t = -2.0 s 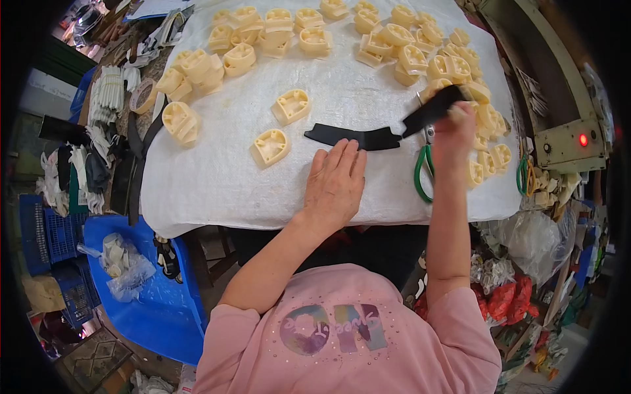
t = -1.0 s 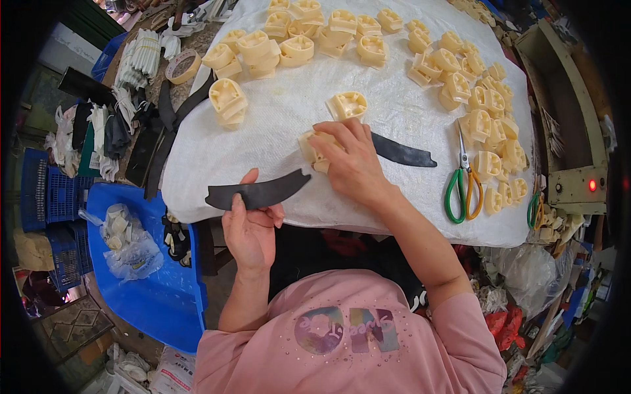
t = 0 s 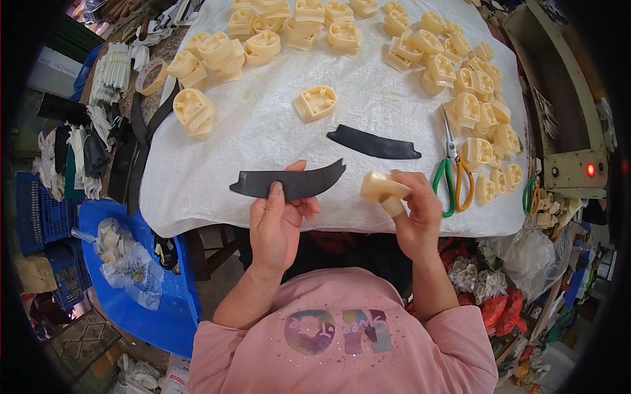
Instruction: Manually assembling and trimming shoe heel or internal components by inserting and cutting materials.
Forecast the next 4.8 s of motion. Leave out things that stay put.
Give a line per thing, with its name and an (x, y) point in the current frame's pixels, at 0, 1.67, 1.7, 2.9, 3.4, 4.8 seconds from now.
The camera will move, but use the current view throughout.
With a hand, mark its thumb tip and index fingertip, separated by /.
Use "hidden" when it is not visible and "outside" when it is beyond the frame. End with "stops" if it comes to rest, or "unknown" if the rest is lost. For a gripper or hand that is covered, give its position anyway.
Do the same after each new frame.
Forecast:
black curved leather strip: (290, 184) (346, 188) (347, 188) (343, 206) hidden (338, 191)
cream plastic heel block: (383, 187) (342, 202) (343, 202) (356, 214) (352, 227) (349, 212)
left hand: (275, 185)/(298, 163) (313, 203)/(329, 189) (315, 204)/(331, 189) (350, 222)/(341, 207) (351, 216)/(340, 211) (333, 224)/(340, 222)
right hand: (382, 201)/(390, 175) (361, 222)/(350, 205) (361, 224)/(349, 206) (365, 224)/(355, 207) (356, 235)/(349, 220) (353, 231)/(353, 210)

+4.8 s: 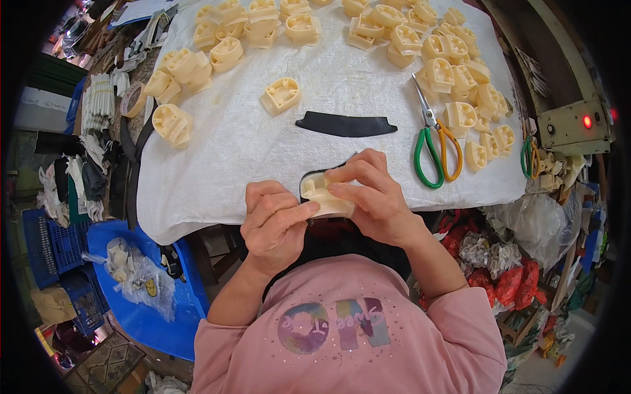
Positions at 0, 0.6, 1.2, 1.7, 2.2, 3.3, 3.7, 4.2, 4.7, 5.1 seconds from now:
black curved leather strip: (311, 174) (336, 182) (329, 180) (318, 183) (334, 187) (326, 203) (336, 174) (316, 184) (328, 199) (315, 173)
cream plastic heel block: (325, 194) (332, 204) (335, 196) (329, 195) (339, 206) (344, 203) (345, 197) (331, 200) (343, 217) (316, 198)
left hand: (313, 209)/(314, 205) (320, 222)/(320, 224) (330, 214)/(333, 208) (325, 214)/(329, 212) (330, 225)/(334, 225) (333, 205)/(328, 199) (340, 229)/(336, 214) (326, 200)/(328, 162) (320, 203)/(330, 154) (295, 187)/(305, 154)
right hand: (334, 213)/(325, 191) (378, 189)/(366, 179) (366, 195)/(346, 181) (356, 197)/(342, 186) (347, 220)/(331, 170) (349, 204)/(348, 189) (354, 218)/(346, 157) (333, 225)/(339, 173) (333, 185)/(326, 190) (329, 207)/(314, 170)

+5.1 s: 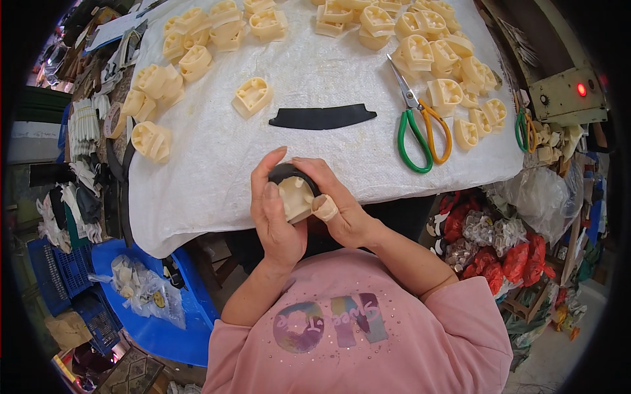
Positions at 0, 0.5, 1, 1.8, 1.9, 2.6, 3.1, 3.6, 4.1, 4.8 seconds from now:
black curved leather strip: (291, 171) (287, 172) (337, 184) (304, 178) (305, 166) (264, 150) (284, 160) (291, 165) (294, 161) (250, 189)
cream plastic heel block: (295, 197) (294, 195) (331, 165) (306, 204) (307, 194) (269, 176) (289, 186) (293, 191) (299, 185) (274, 190)
left hand: (270, 188)/(280, 152) (282, 187)/(283, 158) (344, 205)/(302, 147) (318, 211)/(291, 181) (322, 202)/(291, 178) (241, 176)/(280, 144) (257, 177)/(290, 167) (267, 177)/(300, 178) (270, 172)/(305, 168) (290, 218)/(272, 156)
right hand: (309, 205)/(290, 168) (314, 198)/(296, 163) (346, 175)/(342, 143) (321, 177)/(305, 173) (316, 174)/(303, 163) (336, 189)/(327, 154) (319, 197)/(308, 170) (325, 205)/(310, 187) (332, 191)/(323, 174) (425, 153)/(432, 115)

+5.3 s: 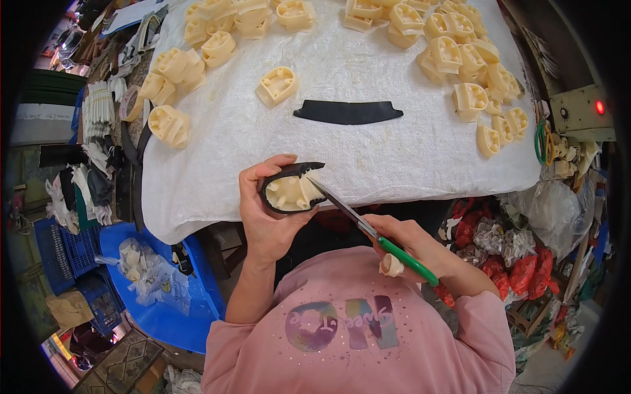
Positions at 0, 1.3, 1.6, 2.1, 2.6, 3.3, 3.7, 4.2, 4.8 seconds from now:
black curved leather strip: (268, 181) (254, 188) (267, 191) (270, 191) (269, 191) (310, 184) (298, 177) (296, 175) (293, 175)
cream plastic heel block: (292, 191) (281, 190) (296, 195) (299, 195) (299, 195) (319, 168) (317, 168) (313, 168) (311, 170)
green and yellow handled scissors: (375, 233) (403, 214) (403, 216) (406, 215) (405, 213) (424, 125) (458, 155) (426, 149) (410, 123)
left hand: (325, 210)/(276, 167) (304, 223)/(270, 160) (316, 228)/(289, 164) (313, 227)/(296, 168) (312, 227)/(295, 169) (319, 192)/(310, 146) (310, 191)/(308, 153) stops
right hand: (374, 267)/(358, 217) (408, 252)/(398, 185) (420, 231)/(400, 193) (423, 229)/(405, 193) (418, 229)/(403, 192) (426, 162)/(428, 107) (414, 183)/(414, 121) (382, 175)/(378, 133) (366, 131)/(369, 93)

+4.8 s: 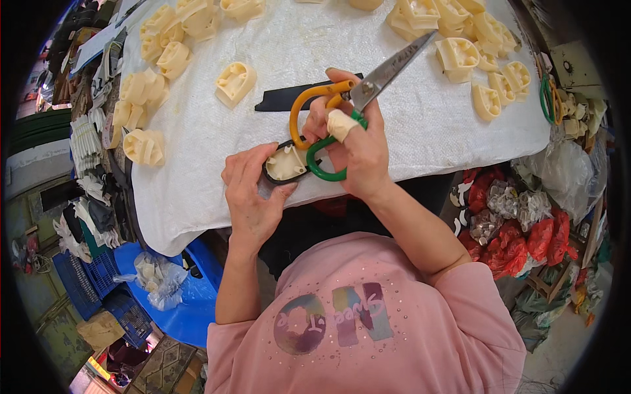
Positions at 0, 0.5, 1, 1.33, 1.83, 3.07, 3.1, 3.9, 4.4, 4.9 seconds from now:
black curved leather strip: (268, 172) (232, 195) (184, 272) hidden hidden hidden hidden hidden hidden hidden
cream plastic heel block: (286, 163) (251, 191) (185, 274) hidden hidden hidden hidden hidden hidden hidden
green and yellow handled scissors: (353, 103) (404, 83) (393, 86) stops
black curved leather strip: (301, 96) (301, 96) (301, 96) (302, 95) (302, 94) (201, 159) (209, 157) (222, 170) (234, 185) (234, 191)
cream plastic heel block: (235, 84) (235, 84) (235, 84) (235, 84) (235, 84) (237, 92) (238, 90) (277, 29) (283, 198) (281, 192)
left hand: (289, 183)/(273, 146) (262, 218)/(234, 167) (188, 275)/(176, 274) (178, 270)/(165, 272) (253, 178)/(245, 157) (186, 180)/(195, 144) (192, 181)/(203, 143) (211, 181)/(226, 149) (225, 196)/(257, 156) (224, 201)/(256, 159)
right hand: (327, 114)/(328, 68) (421, 108)/(423, 70) (354, 107)/(346, 90) (324, 105)/(320, 97) (326, 111)/(325, 105) (259, 96)/(224, 88) (257, 90)/(223, 84) (278, 41)/(283, 4) (304, 179)/(273, 184) (301, 177)/(273, 178)

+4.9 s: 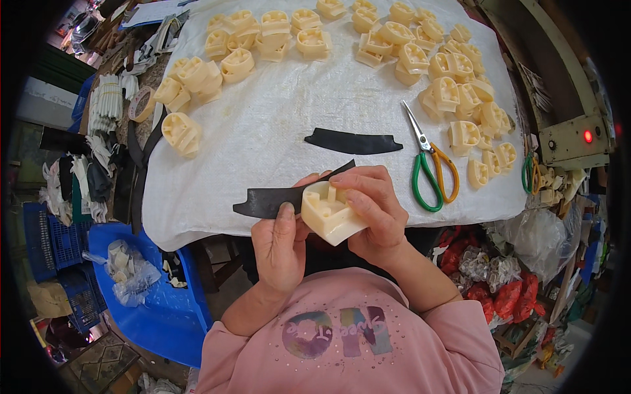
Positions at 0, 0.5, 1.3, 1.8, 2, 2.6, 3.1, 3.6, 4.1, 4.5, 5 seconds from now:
black curved leather strip: (294, 199) (326, 179) (341, 177) (330, 184) (332, 200) (330, 216) (326, 176) (309, 188) (323, 191) (324, 192) (339, 200)
cream plastic heel block: (331, 211) (324, 194) (341, 192) (340, 190) (349, 202) (348, 212) (323, 204) (313, 200) (334, 208) (334, 206) (346, 218)
left hand: (282, 205)/(310, 179) (287, 192)/(305, 180) (317, 191)/(328, 179) (314, 206)/(316, 189) (332, 211)/(328, 196) (342, 209)/(334, 212) (312, 221)/(317, 220) (307, 213)/(319, 204) (322, 224)/(331, 221) (324, 220)/(331, 218) (339, 234)/(338, 234)
right hand: (343, 204)/(345, 195) (346, 213)/(332, 196) (346, 215)/(342, 203) (355, 202)/(346, 190) (363, 211)/(347, 199) (357, 219)/(345, 206) (357, 225)/(351, 207) (398, 213)/(382, 208) (347, 222)/(341, 198) (361, 207)/(345, 193) (349, 234)/(335, 189)

